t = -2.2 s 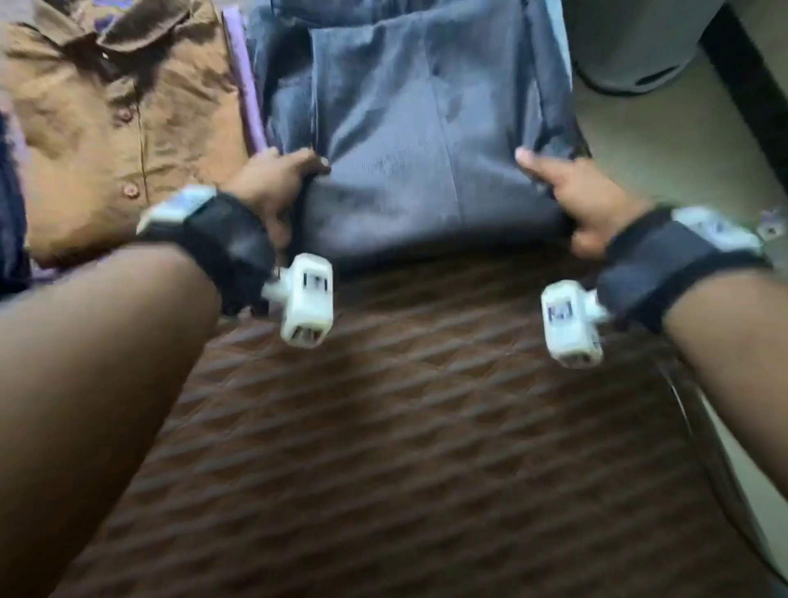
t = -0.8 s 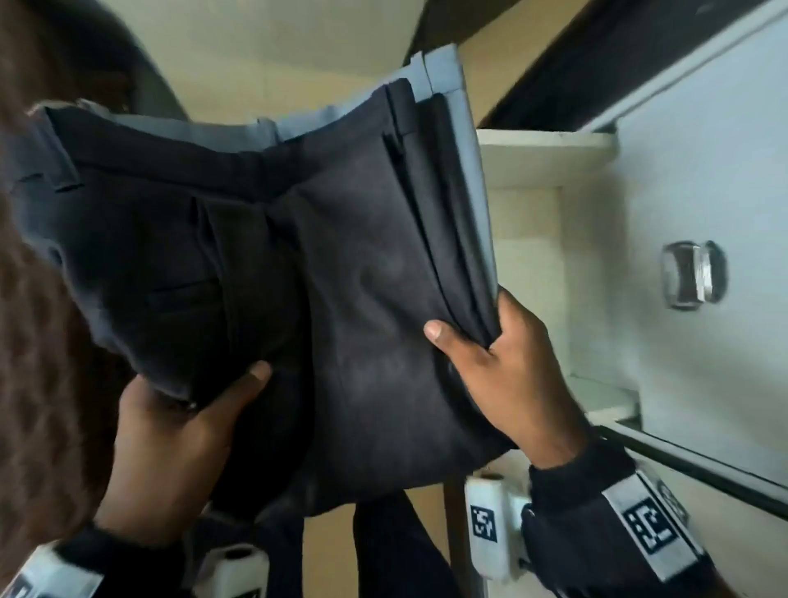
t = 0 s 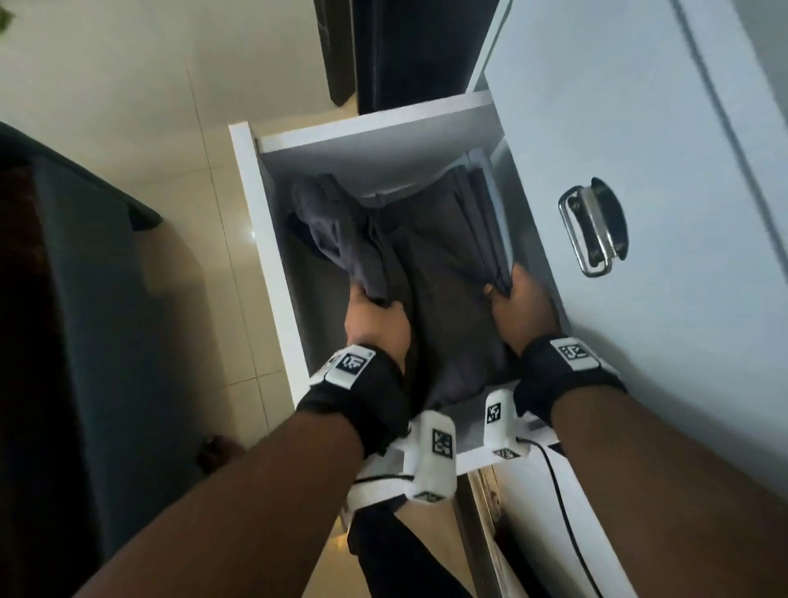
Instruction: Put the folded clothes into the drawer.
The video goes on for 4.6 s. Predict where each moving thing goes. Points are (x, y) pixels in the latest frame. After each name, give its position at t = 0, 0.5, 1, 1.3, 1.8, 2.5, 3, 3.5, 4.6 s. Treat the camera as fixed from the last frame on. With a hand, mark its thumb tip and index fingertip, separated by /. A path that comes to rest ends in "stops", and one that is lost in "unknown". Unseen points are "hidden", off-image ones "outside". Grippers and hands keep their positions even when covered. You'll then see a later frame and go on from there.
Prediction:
folded gray trousers stack: (425, 277) (411, 270) (411, 281) (353, 329) stops
left hand: (393, 304)/(371, 276) (428, 293)/(403, 217) (433, 279)/(413, 237) (188, 259)/(194, 172) outside outside outside outside unknown
right hand: (488, 287)/(497, 285) (436, 283)/(448, 229) (427, 303)/(438, 236) (301, 271)/(313, 191) outside outside outside outside unknown

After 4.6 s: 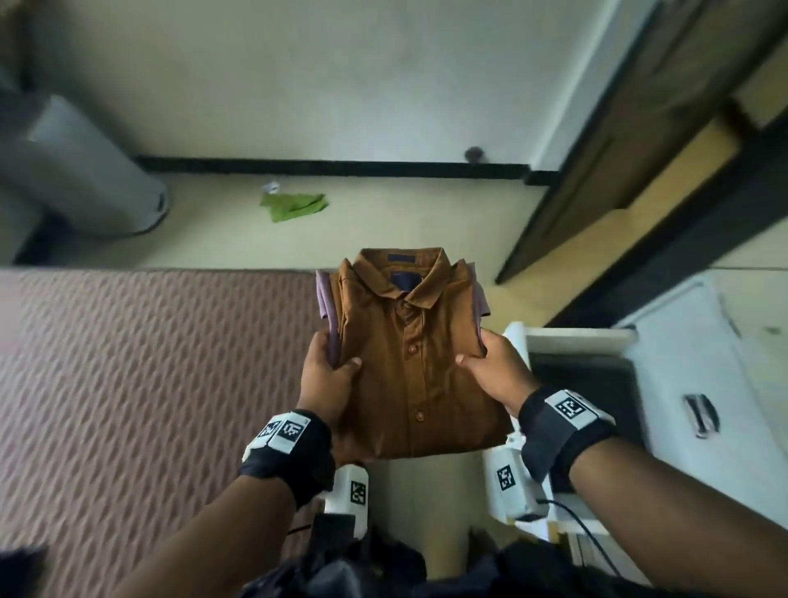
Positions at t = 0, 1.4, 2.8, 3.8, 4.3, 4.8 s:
folded brown and purple shirts: (409, 358) (599, 407) hidden hidden hidden hidden
left hand: (359, 359)/(348, 336) (573, 410)/(564, 393) outside outside outside outside
right hand: (457, 350)/(455, 336) (636, 422)/(626, 412) (244, 535)/(201, 538) outside outside (25, 581)/(37, 548)

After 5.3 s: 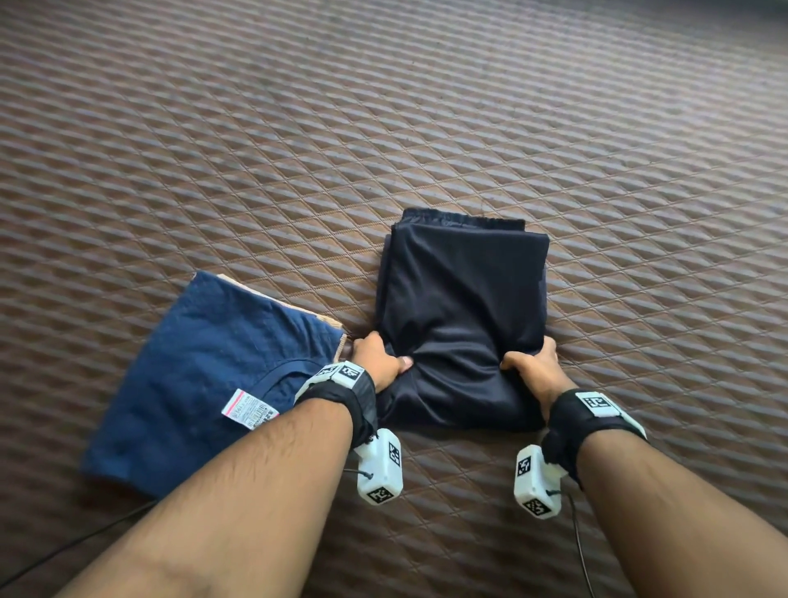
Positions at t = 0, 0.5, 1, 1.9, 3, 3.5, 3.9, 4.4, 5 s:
folded black pants stack: (463, 323) (461, 320) (461, 319) (463, 321) outside hidden hidden outside outside
left hand: (415, 356)/(381, 348) (413, 357)/(378, 342) (408, 356)/(378, 340) (416, 355)/(382, 339) outside unknown
right hand: (501, 362)/(524, 342) (501, 361)/(521, 342) (499, 361)/(522, 341) (500, 361)/(524, 341) outside unknown

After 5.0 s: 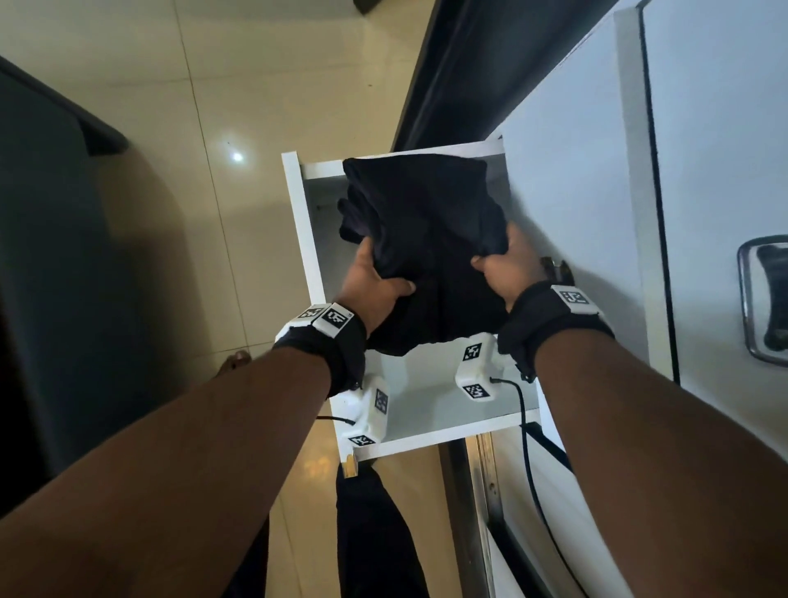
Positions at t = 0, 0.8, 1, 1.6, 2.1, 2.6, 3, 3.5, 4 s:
folded black pants stack: (427, 253) (413, 305) (386, 305) stops
white drawer with metal handle: (579, 240) (577, 289) stops
left hand: (414, 285)/(391, 233) (385, 340)/(372, 291) (364, 344)/(358, 285) outside unknown
right hand: (473, 261)/(486, 221) (443, 316)/(455, 282) (409, 315)/(411, 270) outside unknown

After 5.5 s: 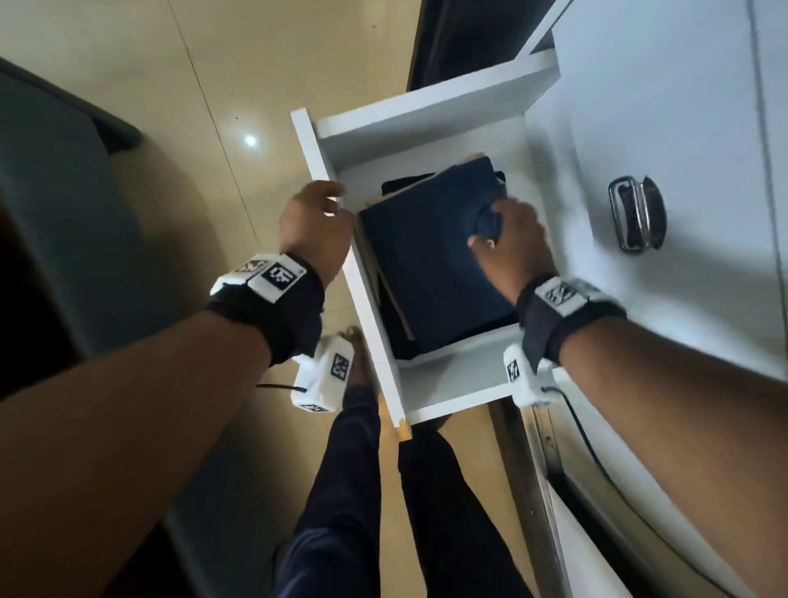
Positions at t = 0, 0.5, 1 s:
folded black pants stack: (404, 185) (422, 180) hidden
folded blue and beige T-shirts: (437, 256) (468, 247) (562, 221)
white drawer with metal handle: (437, 247) (468, 237) (542, 205)
left hand: (343, 214)/(344, 192) (341, 197)/(343, 201) (521, 174)/(520, 176)
right hand: (477, 238)/(493, 209) (387, 354)/(383, 339) (466, 299)/(494, 260)

